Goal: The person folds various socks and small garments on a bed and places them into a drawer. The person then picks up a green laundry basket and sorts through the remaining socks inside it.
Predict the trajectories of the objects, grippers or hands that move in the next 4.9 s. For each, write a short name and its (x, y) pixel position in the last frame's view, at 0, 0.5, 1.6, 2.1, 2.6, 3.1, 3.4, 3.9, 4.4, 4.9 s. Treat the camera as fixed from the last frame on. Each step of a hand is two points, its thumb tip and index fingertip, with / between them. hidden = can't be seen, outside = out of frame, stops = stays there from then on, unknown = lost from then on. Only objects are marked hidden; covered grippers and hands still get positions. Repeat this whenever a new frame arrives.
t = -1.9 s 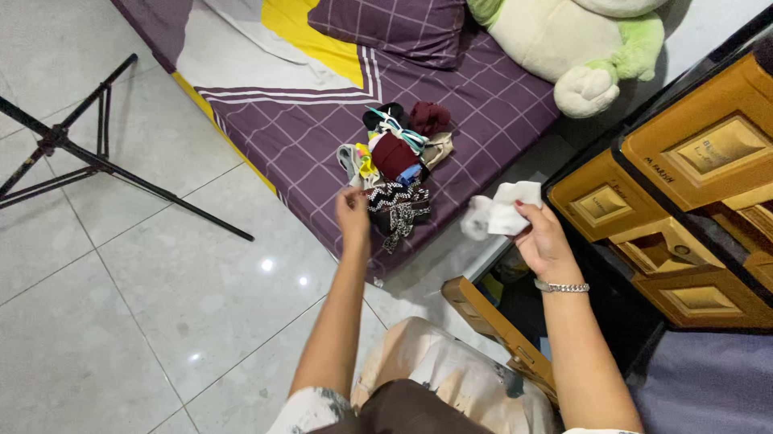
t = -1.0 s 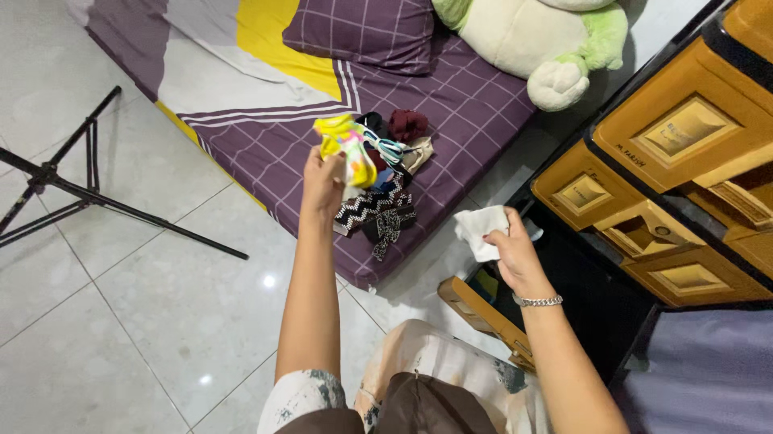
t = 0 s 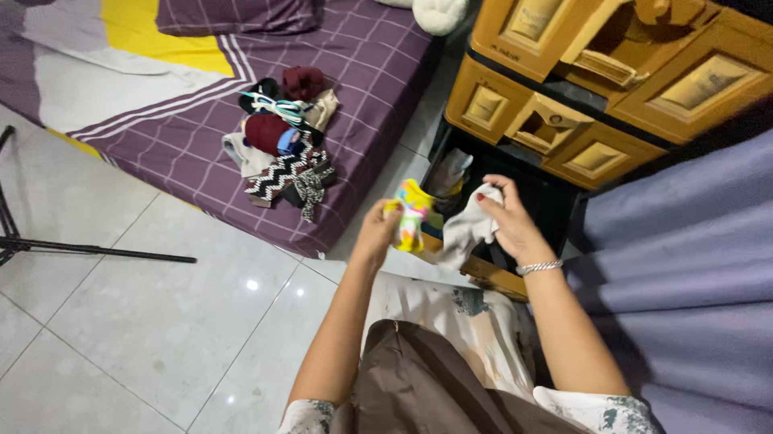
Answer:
white sock: (469, 224) (504, 190) (452, 170) stops
yellow patterned socks: (411, 215) (394, 191) (378, 185) (426, 202) (447, 217) (431, 210) (438, 216) (433, 217) (429, 219) (432, 207)
left hand: (402, 210)/(404, 205) (384, 199)/(368, 180) (393, 207)/(388, 187) (410, 212)/(418, 199) (438, 220)/(441, 221) (429, 217)/(427, 205) (425, 216)/(434, 206) (427, 219)/(426, 209) (433, 229)/(430, 208) (428, 221)/(426, 212)
right hand: (483, 204)/(488, 187) (512, 192)/(515, 181) (430, 210)/(432, 192) (438, 183)/(437, 176) (456, 191)/(458, 164) (447, 230)/(442, 217) (446, 228)/(452, 219) (443, 225)/(443, 211) (452, 217)/(450, 204) (448, 215)/(450, 209)

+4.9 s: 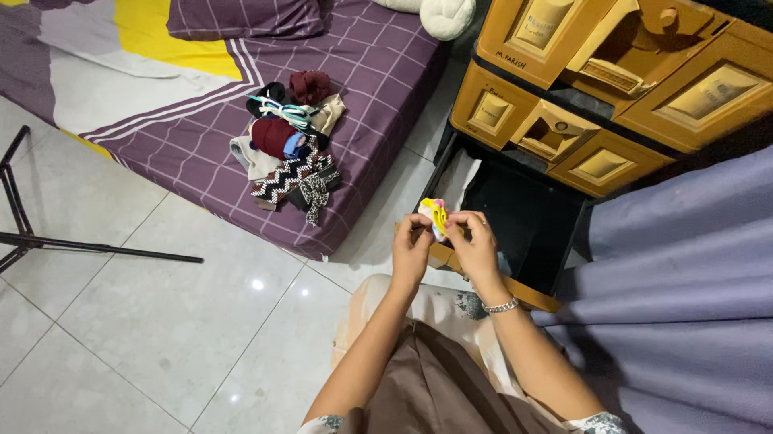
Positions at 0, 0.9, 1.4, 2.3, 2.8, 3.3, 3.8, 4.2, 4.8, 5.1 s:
yellow patterned socks: (435, 217) (439, 223) (444, 233) (458, 231) (506, 217) (509, 272) (512, 255) (514, 242) stops
left hand: (431, 230)/(429, 222) (443, 233)/(430, 228) (431, 229)/(425, 224) (445, 227)/(442, 225) (492, 224)/(488, 225) (468, 250)/(466, 243) (440, 232)/(437, 226) (349, 214)/(344, 206) (277, 192)/(251, 185) (281, 193)/(256, 186)
right hand: (450, 225)/(452, 219) (449, 235)/(447, 229) (458, 232)/(452, 231) (462, 233)/(459, 232) (499, 229)/(502, 219) (522, 269)/(527, 262) (456, 212)/(459, 207) (402, 205)/(403, 202) (295, 152)/(292, 139) (287, 164)/(282, 136)

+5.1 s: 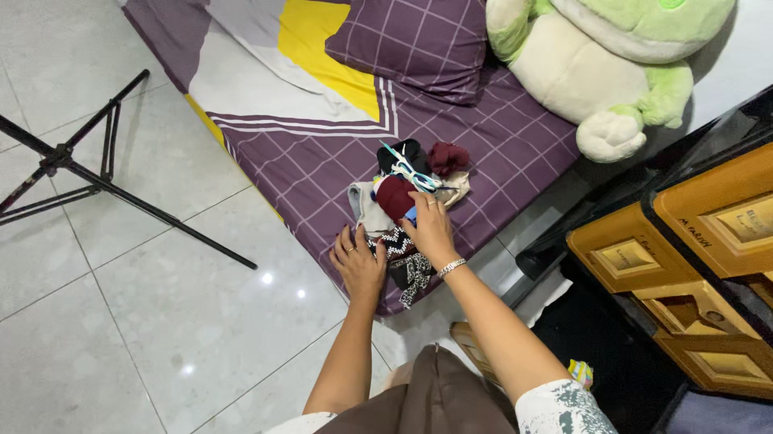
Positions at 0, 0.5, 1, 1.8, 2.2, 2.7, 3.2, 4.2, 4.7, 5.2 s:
maroon striped sock bundle: (448, 158) (448, 158) (448, 158) (448, 158) (446, 154) (457, 152) (484, 212) (598, 365) (550, 347) (534, 373)
left hand: (380, 244)/(359, 227) (381, 243)/(356, 215) (402, 239)/(381, 210) (391, 240)/(378, 226) (383, 246)/(370, 224) (376, 247)/(364, 226) (372, 248)/(362, 229) (512, 326)/(523, 308) (505, 330)/(506, 311) (505, 330)/(503, 314)
right hand: (403, 221)/(411, 193) (413, 328)/(396, 312) outside (387, 368)/(389, 362) (452, 174)/(447, 167) (454, 157)/(463, 135) (501, 210)/(475, 204) (594, 357)/(588, 353) (539, 351)/(558, 353) (531, 374)/(550, 366)

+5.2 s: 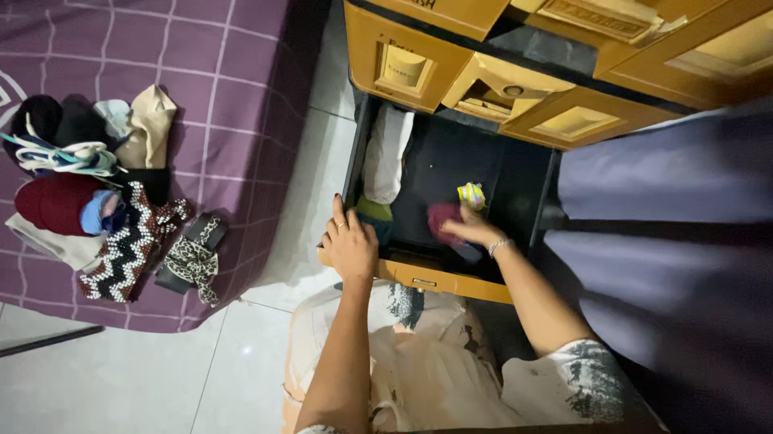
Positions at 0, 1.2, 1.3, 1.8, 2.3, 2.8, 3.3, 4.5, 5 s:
maroon striped sock bundle: (444, 222) (483, 144) (487, 137) (477, 174) (477, 174) (477, 174) (477, 174) (474, 163) (492, 160)
maroon and blue sock bundle: (68, 205) (68, 205) (68, 205) (68, 205) (98, 204) (222, 176) (440, 182) (490, 135) (490, 135)
left hand: (361, 224)/(350, 209) (358, 220)/(349, 207) (360, 221)/(351, 208) (311, 235)/(307, 224) (172, 265)/(130, 267) (141, 282)/(88, 294) (351, 203)/(341, 182) (368, 198)/(339, 174) (380, 202)/(348, 178)
right hand: (441, 225)/(463, 199) (498, 122)/(497, 116) (499, 129)/(500, 122) (389, 163)/(384, 156) (134, 226)/(99, 185) (252, 176)/(248, 148) (455, 192)/(456, 182) (479, 166)/(473, 154) (451, 172)/(457, 162)

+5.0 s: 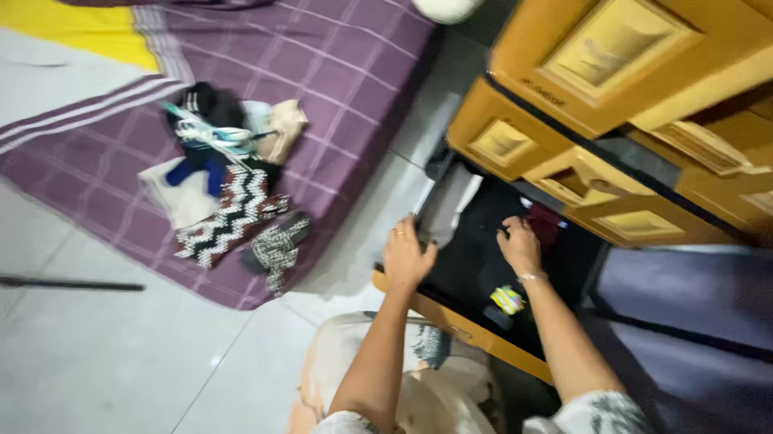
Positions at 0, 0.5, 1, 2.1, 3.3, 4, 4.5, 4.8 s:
zigzag beaded belt: (230, 218) (230, 218) (230, 238) (409, 319) (382, 341) (404, 321) (406, 291) (401, 340)
left hand: (433, 242)/(410, 213) (222, 260)/(200, 252) (222, 253)/(183, 267) (374, 269)/(393, 266) (352, 275)/(369, 271) (413, 309)/(405, 279) (367, 269)/(400, 282) (386, 235)/(402, 236)
right hand: (499, 230)/(506, 222) (306, 217)/(305, 212) (236, 217)/(258, 198) (411, 334)/(435, 322) (421, 335)/(412, 317) (407, 296)/(411, 283) (431, 316)/(436, 289) outside/(426, 427)

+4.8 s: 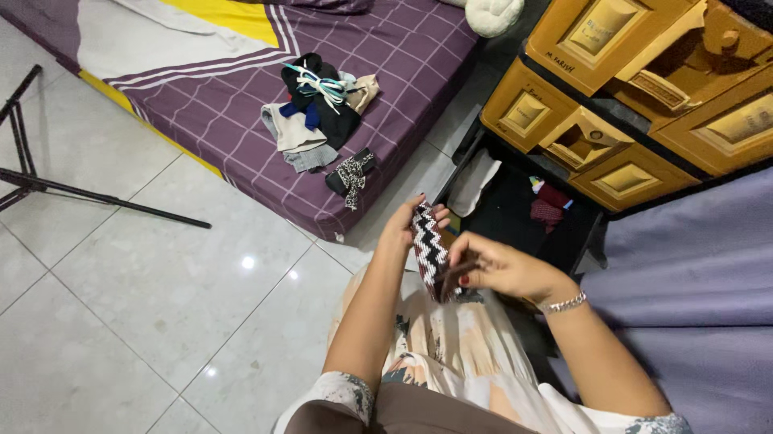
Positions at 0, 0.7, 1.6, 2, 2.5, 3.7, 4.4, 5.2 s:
zigzag beaded belt: (431, 251) (462, 220) (470, 229) (485, 225) (496, 214) (464, 221) (474, 225) (518, 247)
left hand: (421, 195)/(432, 201) (439, 188)/(473, 197) (464, 199)/(478, 203) (491, 243)/(495, 216) (484, 232)/(496, 167) (448, 219)/(461, 198) (477, 228)/(473, 210) (464, 226)/(452, 212)
right hand: (462, 281)/(457, 267) (478, 189)/(479, 175) (501, 245)/(492, 227) (495, 227)/(501, 211) (501, 210)/(505, 198) (473, 224)/(483, 201) (485, 226)/(479, 220) (535, 237)/(522, 235)

